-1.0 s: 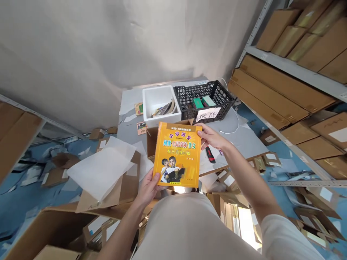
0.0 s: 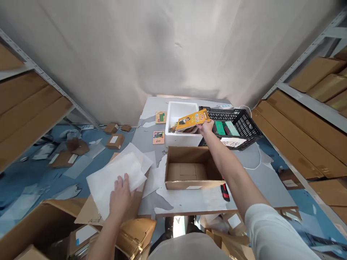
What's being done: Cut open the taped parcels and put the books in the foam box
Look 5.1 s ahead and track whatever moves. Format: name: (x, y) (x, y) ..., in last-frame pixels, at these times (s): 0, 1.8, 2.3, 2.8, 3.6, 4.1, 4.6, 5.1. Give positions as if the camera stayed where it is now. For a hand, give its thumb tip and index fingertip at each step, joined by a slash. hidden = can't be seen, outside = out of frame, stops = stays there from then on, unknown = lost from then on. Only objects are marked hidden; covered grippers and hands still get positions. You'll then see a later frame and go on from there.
yellow book: (191, 121) (183, 125) stops
open empty cardboard box: (192, 168) (228, 187) outside outside hidden hidden hidden hidden
taped cardboard parcel: (103, 209) (103, 209) (103, 209) (103, 209) (103, 209) (118, 187) (126, 183) (201, 176)
right hand: (195, 118)/(194, 115) (259, 250)/(267, 238) outside outside (267, 219)/(264, 210) (148, 167)/(150, 158) (159, 166)/(160, 161) (224, 193)/(226, 189)

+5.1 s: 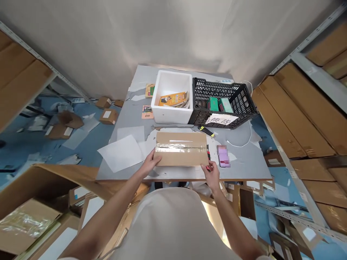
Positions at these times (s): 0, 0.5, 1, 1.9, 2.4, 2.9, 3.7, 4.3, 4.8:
right hand: (202, 166)/(206, 162) (200, 170)/(204, 162) (204, 158)/(203, 158) (204, 166)/(203, 161) (198, 165)/(199, 161) (203, 149)/(203, 154) (199, 165)/(199, 158) (203, 148)/(203, 154) (206, 150)/(202, 150)

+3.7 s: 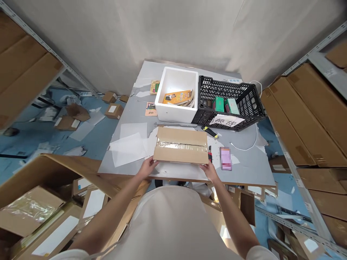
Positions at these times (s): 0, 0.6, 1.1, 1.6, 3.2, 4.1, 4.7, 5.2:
red and black utility knife: (210, 155) (210, 155) (210, 155) (210, 155) (204, 137) (173, 144) (216, 148) (224, 152)
left hand: (159, 162)/(159, 157) (158, 143)/(157, 148) (155, 144)/(157, 146) (160, 162)/(160, 158) (169, 162)/(168, 151) (170, 162)/(168, 150) (169, 161)/(167, 150) (177, 164)/(171, 147)
right hand: (200, 166)/(200, 159) (206, 149)/(205, 155) (208, 151)/(204, 151) unknown

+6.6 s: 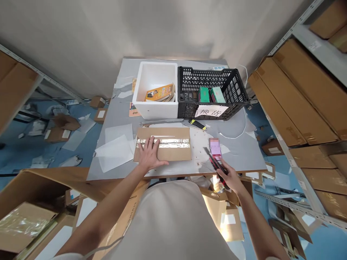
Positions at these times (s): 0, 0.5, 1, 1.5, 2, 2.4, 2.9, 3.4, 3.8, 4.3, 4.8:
taped cardboard parcel: (163, 144) (162, 142) (163, 147) (163, 145) (163, 144) (156, 144) (158, 145) (157, 146) (157, 147) (157, 145) (158, 149)
red and black utility knife: (217, 168) (192, 156) (185, 157) (185, 176) (192, 155) (188, 133) (194, 150) (197, 151) (199, 160) (203, 159) (192, 149)
left hand: (168, 162)/(159, 141) (139, 131)/(142, 130) (146, 167)/(145, 167) (155, 127)/(153, 116) (141, 133)/(137, 129) (134, 157)/(128, 149) (157, 162)/(144, 142) (157, 161)/(144, 141) (158, 161)/(145, 141) (148, 162)/(131, 142) (136, 153)/(137, 152)
right hand: (216, 169)/(214, 159) (190, 154)/(193, 153) (181, 157)/(184, 154) (184, 173)/(186, 174) (190, 154)/(193, 152) (186, 134)/(189, 133) (192, 151)/(193, 141) (195, 153)/(190, 144) (195, 160)/(192, 149) (196, 164)/(200, 158) (186, 150)/(191, 149)

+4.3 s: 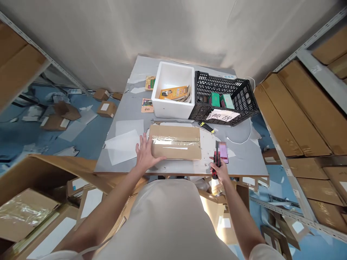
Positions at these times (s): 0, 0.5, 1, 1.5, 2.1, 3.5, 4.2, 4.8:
red and black utility knife: (216, 160) (208, 149) (205, 145) (204, 159) (205, 157) (171, 138) (222, 148) (212, 150)
left hand: (165, 157)/(150, 136) (155, 147)/(153, 146) (155, 136)/(152, 143) (155, 157)/(153, 146) (154, 157)/(153, 154) (161, 149)/(163, 143) (166, 150)/(164, 141) (185, 159)/(176, 138)
right hand: (211, 164)/(212, 159) (203, 150)/(206, 149) (198, 145)/(203, 144) (199, 162)/(202, 159) (199, 159)/(203, 158) (176, 141)/(162, 137) (227, 153)/(222, 144) (214, 151)/(210, 143)

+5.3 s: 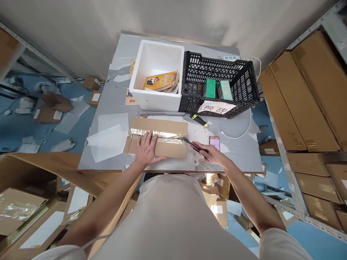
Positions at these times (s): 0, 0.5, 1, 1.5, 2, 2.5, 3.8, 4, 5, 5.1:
red and black utility knife: (197, 148) (197, 154) (189, 168) (182, 136) (180, 173) (180, 172) (191, 153) (195, 152) (194, 150) (193, 148)
right hand: (198, 152)/(193, 142) (197, 160)/(195, 148) (187, 165)/(189, 163) (179, 136)/(182, 134) (178, 170)/(180, 167) (180, 171)/(180, 167) (190, 155)/(189, 142) (193, 154)/(188, 143) (192, 159)/(194, 148) (191, 158)/(192, 148)

